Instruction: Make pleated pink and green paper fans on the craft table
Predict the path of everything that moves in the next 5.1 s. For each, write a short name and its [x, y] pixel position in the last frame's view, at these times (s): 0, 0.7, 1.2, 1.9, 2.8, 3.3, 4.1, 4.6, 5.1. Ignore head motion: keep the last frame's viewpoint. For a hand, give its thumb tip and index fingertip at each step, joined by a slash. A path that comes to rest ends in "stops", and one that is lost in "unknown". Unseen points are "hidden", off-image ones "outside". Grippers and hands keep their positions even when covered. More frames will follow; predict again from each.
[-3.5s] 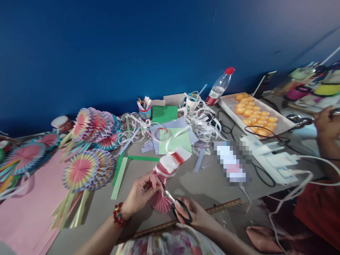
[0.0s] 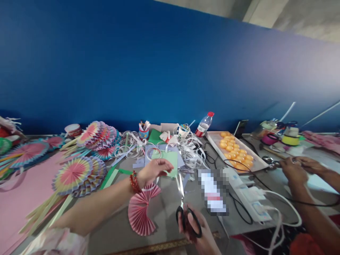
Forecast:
pink and green pleated paper fan: [141, 208] [141, 208] [137, 216] [130, 224] [132, 170] [130, 170] [136, 176] [139, 173] [139, 174]
curled white backing strip: hidden [142, 178] [139, 187] [137, 190] [136, 198] [135, 205] stops
left hand: [173, 163]/[173, 169] [138, 173]/[143, 173] [126, 198]/[132, 195] [123, 202]/[129, 196] [135, 170]/[134, 172] [132, 171]/[132, 169] [138, 175]/[141, 173] stops
right hand: [187, 208]/[180, 216] [185, 208]/[187, 207] [152, 205]/[144, 200] [147, 211]/[143, 213] [140, 180]/[134, 174] [137, 188]/[126, 182] [154, 174]/[149, 173] [159, 173]/[156, 168] [157, 176]/[153, 170]

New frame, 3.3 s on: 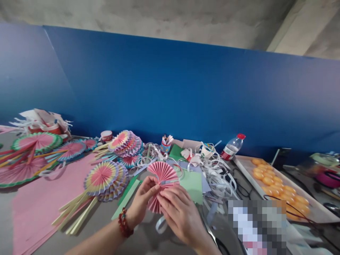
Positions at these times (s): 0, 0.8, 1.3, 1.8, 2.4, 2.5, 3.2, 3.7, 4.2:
pink and green pleated paper fan: [161, 183] [166, 193] [167, 191] [168, 193] [168, 194] [168, 193] [167, 193] [167, 192] [167, 195]
left hand: [159, 185]/[158, 182] [165, 191]/[166, 189] [163, 189]/[163, 188] [164, 190]/[164, 189] [164, 193]/[164, 191] [164, 192]/[164, 191] [164, 191]/[165, 190] [164, 189]/[165, 192] [166, 193]/[166, 194]
right hand: [164, 206]/[155, 196] [181, 194]/[176, 191] [186, 194]/[184, 187] [183, 197]/[179, 189] [186, 191]/[181, 192] [186, 190]/[182, 191] [185, 191]/[180, 192] stops

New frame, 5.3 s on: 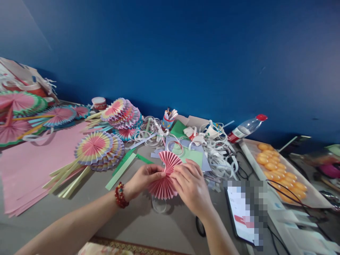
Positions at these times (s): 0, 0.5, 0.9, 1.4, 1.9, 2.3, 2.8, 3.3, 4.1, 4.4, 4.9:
pink and green pleated paper fan: [166, 176] [165, 176] [164, 176] [165, 178] [164, 178] [164, 180] [165, 174] [167, 176] [163, 168] [155, 167] [171, 185]
curled white backing strip: [159, 205] [160, 207] [159, 207] [159, 208] [159, 209] [158, 209] [158, 205] [160, 207] [162, 191] [137, 189] [142, 191]
left hand: [166, 174]/[167, 174] [167, 174]/[166, 175] [166, 174]/[167, 174] [167, 175]/[167, 177] [167, 175]/[166, 179] [168, 177]/[167, 180] [164, 170]/[163, 173] [166, 172]/[164, 175] [159, 161]/[162, 161] [158, 167]/[160, 168] [167, 179]/[172, 191]
right hand: [174, 175]/[169, 177] [174, 175]/[170, 174] [175, 180]/[171, 177] [172, 176]/[171, 177] [171, 175]/[169, 177] [171, 177]/[166, 179] [180, 177]/[176, 171] [183, 174]/[179, 176] [176, 184]/[172, 172] [171, 177]/[171, 168] [182, 182]/[177, 164]

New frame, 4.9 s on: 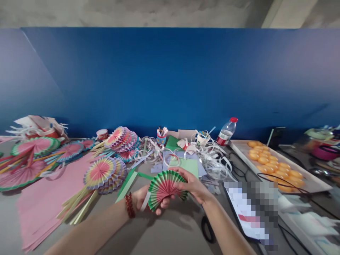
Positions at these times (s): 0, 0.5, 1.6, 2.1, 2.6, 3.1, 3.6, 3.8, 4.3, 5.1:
pink and green pleated paper fan: [166, 187] [168, 184] [168, 203] [161, 212] stops
thin roll of double-sided tape: [172, 160] [172, 160] [172, 162] [176, 161] [172, 169] [170, 176] [175, 175] stops
curled white backing strip: [146, 202] [122, 213] hidden hidden hidden hidden hidden hidden hidden hidden
left hand: [166, 187]/[172, 198] [148, 179]/[148, 183] [151, 171]/[159, 166] [151, 208]/[162, 207] [169, 174]/[170, 174] [162, 170]/[161, 174] [161, 173]/[161, 176] stops
right hand: [175, 183]/[171, 170] [171, 179]/[171, 170] [179, 166]/[174, 166] [179, 160]/[178, 163] [172, 176]/[172, 178] [174, 179]/[173, 177] [176, 177]/[179, 179] [177, 176]/[180, 179] [178, 176]/[179, 179] [179, 173]/[181, 178]

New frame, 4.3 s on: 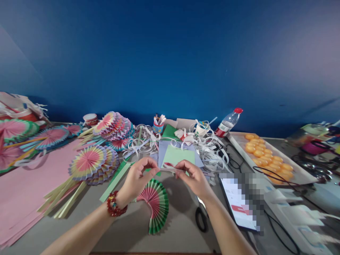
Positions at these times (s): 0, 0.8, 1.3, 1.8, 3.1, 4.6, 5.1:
pink and green pleated paper fan: [156, 202] [156, 202] [156, 202] [156, 202] [158, 197] [159, 192] [153, 199]
thin roll of double-sided tape: [171, 166] [171, 167] [172, 165] [181, 159] stops
short strip of white tape: [166, 169] [167, 170] [166, 169] [156, 157] hidden [167, 155] [163, 157]
left hand: [158, 168]/[156, 170] [159, 168]/[157, 170] [160, 165]/[158, 167] [146, 159]/[144, 160] [145, 195]/[152, 190] [162, 186]/[160, 169] [161, 182]/[157, 169]
right hand: [176, 169]/[176, 173] [177, 167]/[178, 172] [177, 167]/[177, 170] [180, 161]/[183, 162] [165, 184]/[161, 164] [170, 178]/[171, 163] [168, 178]/[168, 164]

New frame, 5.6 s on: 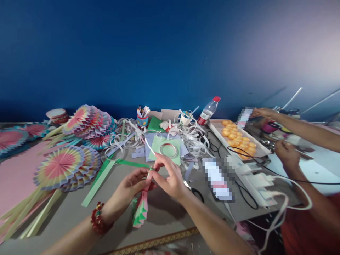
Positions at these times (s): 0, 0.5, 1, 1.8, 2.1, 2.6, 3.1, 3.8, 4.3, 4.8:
pink and green pleated paper fan: [143, 200] [144, 207] [140, 204] [137, 205] [138, 205] stops
short strip of white tape: [150, 148] [147, 150] [151, 185] [145, 186] stops
left hand: [152, 178]/[153, 173] [150, 177]/[150, 179] [147, 174]/[144, 179] stops
right hand: [153, 172]/[154, 154] [150, 174]/[150, 156] [157, 172]/[161, 174] [149, 178]/[152, 180] [149, 177]/[151, 180] stops

